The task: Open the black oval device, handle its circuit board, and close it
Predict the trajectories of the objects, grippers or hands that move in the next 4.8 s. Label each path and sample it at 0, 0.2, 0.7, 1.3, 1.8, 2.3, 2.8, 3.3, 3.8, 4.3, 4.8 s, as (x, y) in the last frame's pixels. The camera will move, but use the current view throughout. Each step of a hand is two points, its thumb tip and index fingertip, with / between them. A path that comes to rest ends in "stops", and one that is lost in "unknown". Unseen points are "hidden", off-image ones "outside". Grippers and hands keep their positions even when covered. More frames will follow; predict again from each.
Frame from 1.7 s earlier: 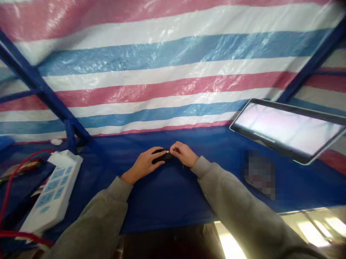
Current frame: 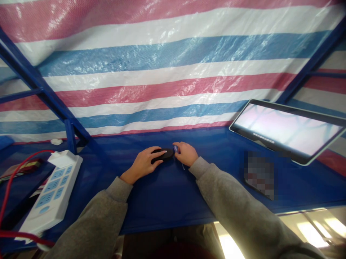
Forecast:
small red screwdriver: (177, 152) (177, 151) (177, 143) (175, 143) stops
right hand: (176, 151)/(173, 144) (177, 152)/(175, 147) (177, 140)/(178, 135) (178, 135)/(173, 128) (178, 140)/(173, 132) (178, 140)/(172, 133) (176, 140)/(173, 133) (178, 142)/(174, 135) stops

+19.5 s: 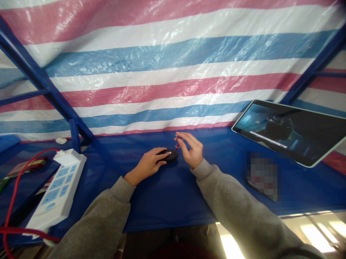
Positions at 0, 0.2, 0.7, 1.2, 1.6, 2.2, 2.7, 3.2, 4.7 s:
left hand: (166, 161)/(172, 153) (166, 160)/(171, 153) (169, 163)/(171, 154) (168, 162)/(163, 161) (170, 164)/(165, 161) (170, 165)/(166, 160) stops

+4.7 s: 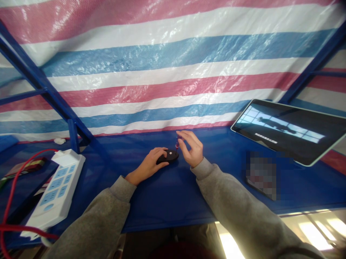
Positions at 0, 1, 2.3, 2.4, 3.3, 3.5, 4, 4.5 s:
small red screwdriver: (177, 144) (178, 144) (178, 145) (178, 144) (178, 144) (178, 144) (182, 154) (176, 156)
right hand: (180, 141)/(176, 133) (181, 140)/(177, 131) (179, 141)/(176, 133) (181, 140)/(176, 132) (181, 140)/(177, 131) (181, 140)/(178, 131) (179, 141)/(178, 138) (171, 148)/(170, 144)

